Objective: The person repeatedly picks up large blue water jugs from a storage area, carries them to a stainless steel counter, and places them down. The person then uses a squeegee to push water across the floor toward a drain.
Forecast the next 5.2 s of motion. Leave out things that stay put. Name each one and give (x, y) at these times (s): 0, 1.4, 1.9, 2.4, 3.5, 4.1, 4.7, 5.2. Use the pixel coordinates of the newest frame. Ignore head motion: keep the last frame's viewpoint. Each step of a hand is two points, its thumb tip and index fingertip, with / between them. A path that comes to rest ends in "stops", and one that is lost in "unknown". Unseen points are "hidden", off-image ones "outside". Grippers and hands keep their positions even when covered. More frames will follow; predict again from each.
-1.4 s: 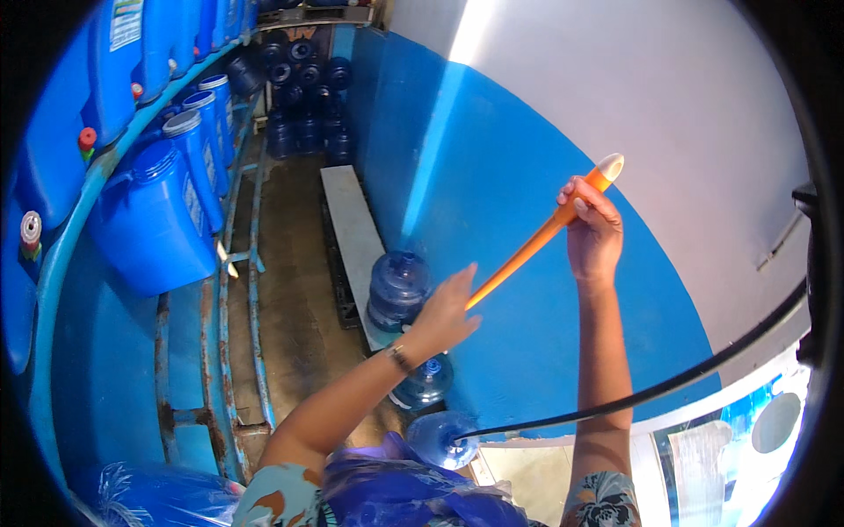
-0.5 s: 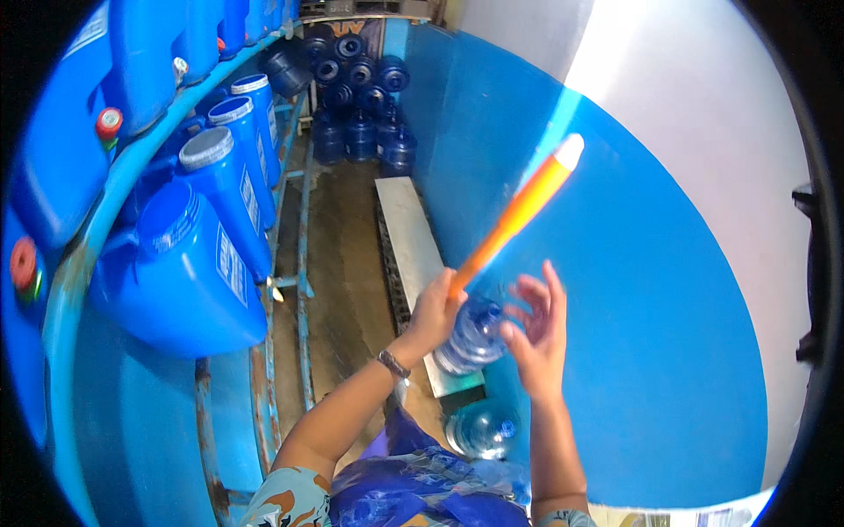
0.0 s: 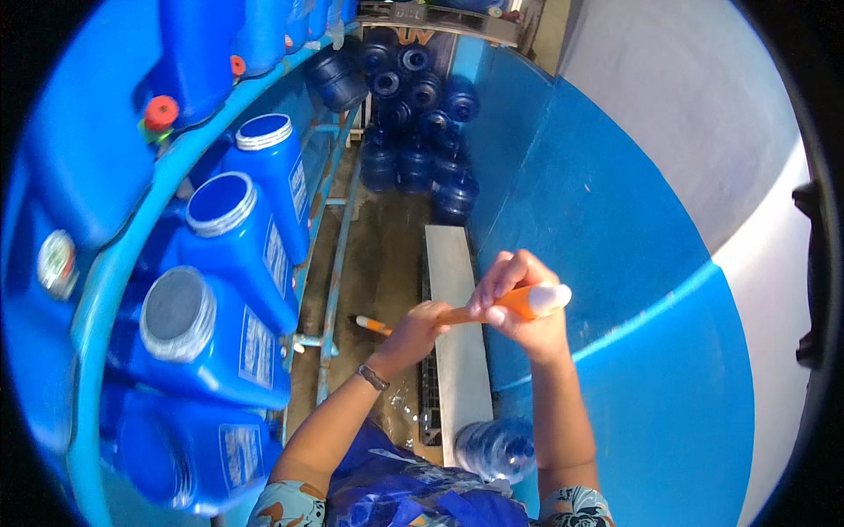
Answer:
orange long-handled broom: (451, 316) (449, 151) (397, 254) (425, 140) (387, 254) (384, 223) (387, 205) (381, 302)
left hand: (452, 323)/(448, 313) (450, 175)/(449, 174) (416, 274)/(415, 278) (455, 166)/(452, 165) (410, 273)/(409, 276) (392, 217)/(387, 218) (389, 211)/(390, 211) (385, 297)/(384, 300)
right hand: (480, 311)/(506, 299) (457, 120)/(462, 126) (422, 201)/(424, 204) (472, 80)/(474, 85) (431, 217)/(430, 206) (409, 119)/(398, 123) (421, 189)/(416, 189) (424, 264)/(421, 259)

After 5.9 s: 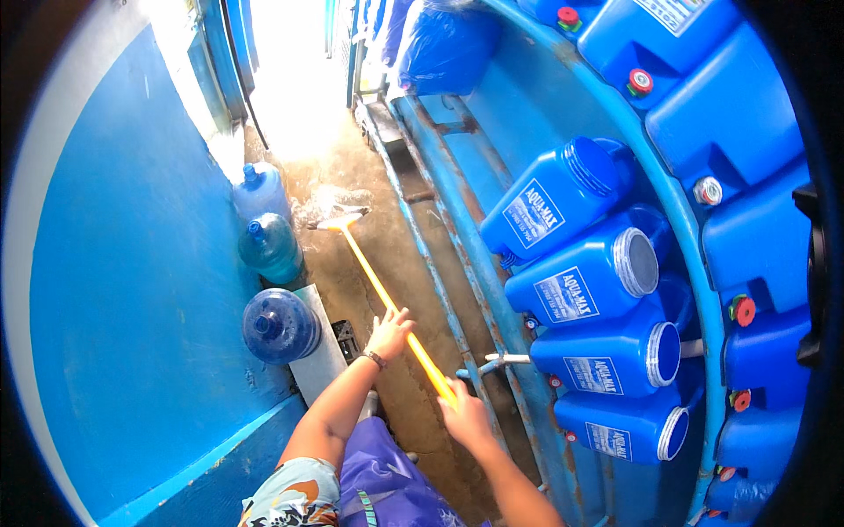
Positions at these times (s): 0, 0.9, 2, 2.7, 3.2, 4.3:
orange long-handled broom: (392, 310) (404, 285) (325, 80) (280, 42) (276, 9) outside
left hand: (409, 340)/(413, 333) (428, 317)/(428, 312) (345, 114)/(341, 97) (283, 63)/(282, 65) (285, 30)/(287, 31) (299, 8)/(300, 8)
right hand: (444, 401)/(453, 383) (468, 363)/(465, 333) (374, 58)/(371, 64) (289, 8)/(293, 18) outside outside

